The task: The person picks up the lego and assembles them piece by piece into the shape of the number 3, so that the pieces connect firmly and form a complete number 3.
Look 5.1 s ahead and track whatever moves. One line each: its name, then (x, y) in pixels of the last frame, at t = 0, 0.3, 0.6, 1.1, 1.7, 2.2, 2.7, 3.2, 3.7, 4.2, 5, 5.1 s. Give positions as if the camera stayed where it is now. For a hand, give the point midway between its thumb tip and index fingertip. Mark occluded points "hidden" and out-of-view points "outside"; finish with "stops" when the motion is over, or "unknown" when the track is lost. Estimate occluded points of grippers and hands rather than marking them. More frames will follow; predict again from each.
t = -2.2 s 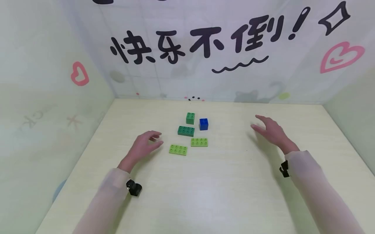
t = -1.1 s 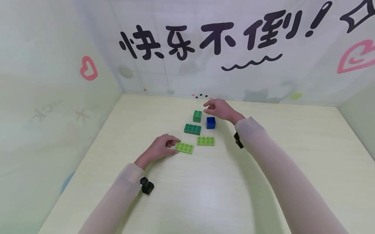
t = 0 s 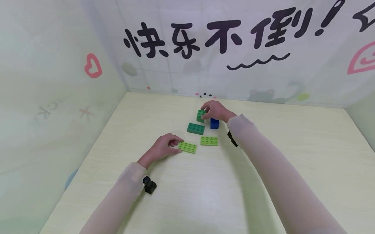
small green square lego brick: (201, 116) (201, 116) (202, 115) (203, 112) (203, 110) (204, 114) (202, 120) (200, 129) (196, 135) (194, 141) stops
right hand: (196, 114) (196, 114) (197, 113) (197, 110) (197, 109) (198, 112) (197, 119) (194, 127) (191, 133) (188, 139) stops

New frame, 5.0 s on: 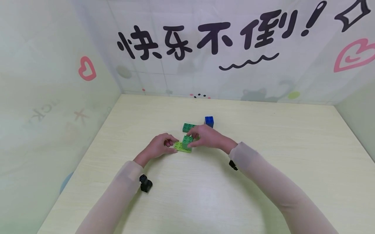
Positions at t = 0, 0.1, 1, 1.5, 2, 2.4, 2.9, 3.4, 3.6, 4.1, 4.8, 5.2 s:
right hand: (182, 141) (182, 141) (182, 143) (182, 144) (181, 144) (182, 144) (182, 142) (185, 129) (185, 127) (185, 126) (183, 127) (182, 127)

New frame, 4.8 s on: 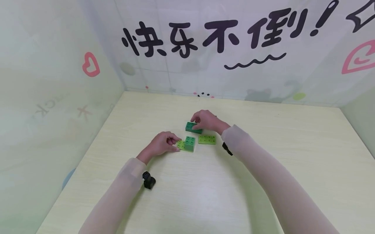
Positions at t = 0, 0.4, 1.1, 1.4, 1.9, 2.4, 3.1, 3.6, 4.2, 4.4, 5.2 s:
long dark green lego brick: (194, 128) (194, 128) (193, 128) (192, 127) (192, 128) (191, 126) (188, 129) (187, 133) (185, 137) stops
right hand: (186, 126) (185, 126) (185, 127) (185, 127) (185, 127) (184, 125) (181, 129) (180, 133) (178, 137) stops

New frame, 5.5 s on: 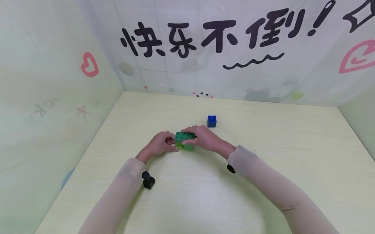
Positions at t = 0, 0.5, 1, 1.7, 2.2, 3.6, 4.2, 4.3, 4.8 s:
right hand: (177, 138) (181, 137) (180, 137) (179, 138) (179, 140) (192, 131) (206, 117) (207, 116) (210, 115)

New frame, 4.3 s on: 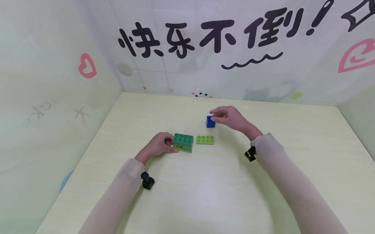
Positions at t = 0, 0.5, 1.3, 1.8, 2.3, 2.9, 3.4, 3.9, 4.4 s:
blue square lego brick: (210, 122) (210, 122) (211, 121) (211, 121) (210, 120) (207, 119) (202, 121) (199, 122) (195, 127)
right hand: (205, 116) (209, 115) (207, 119) (206, 120) (206, 118) (202, 117) (197, 119) (194, 121) (190, 125)

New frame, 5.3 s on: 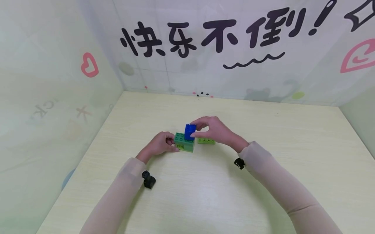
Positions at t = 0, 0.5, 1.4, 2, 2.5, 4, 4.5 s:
right hand: (186, 130) (186, 131) (186, 134) (185, 135) (185, 136) (190, 132) (199, 132)

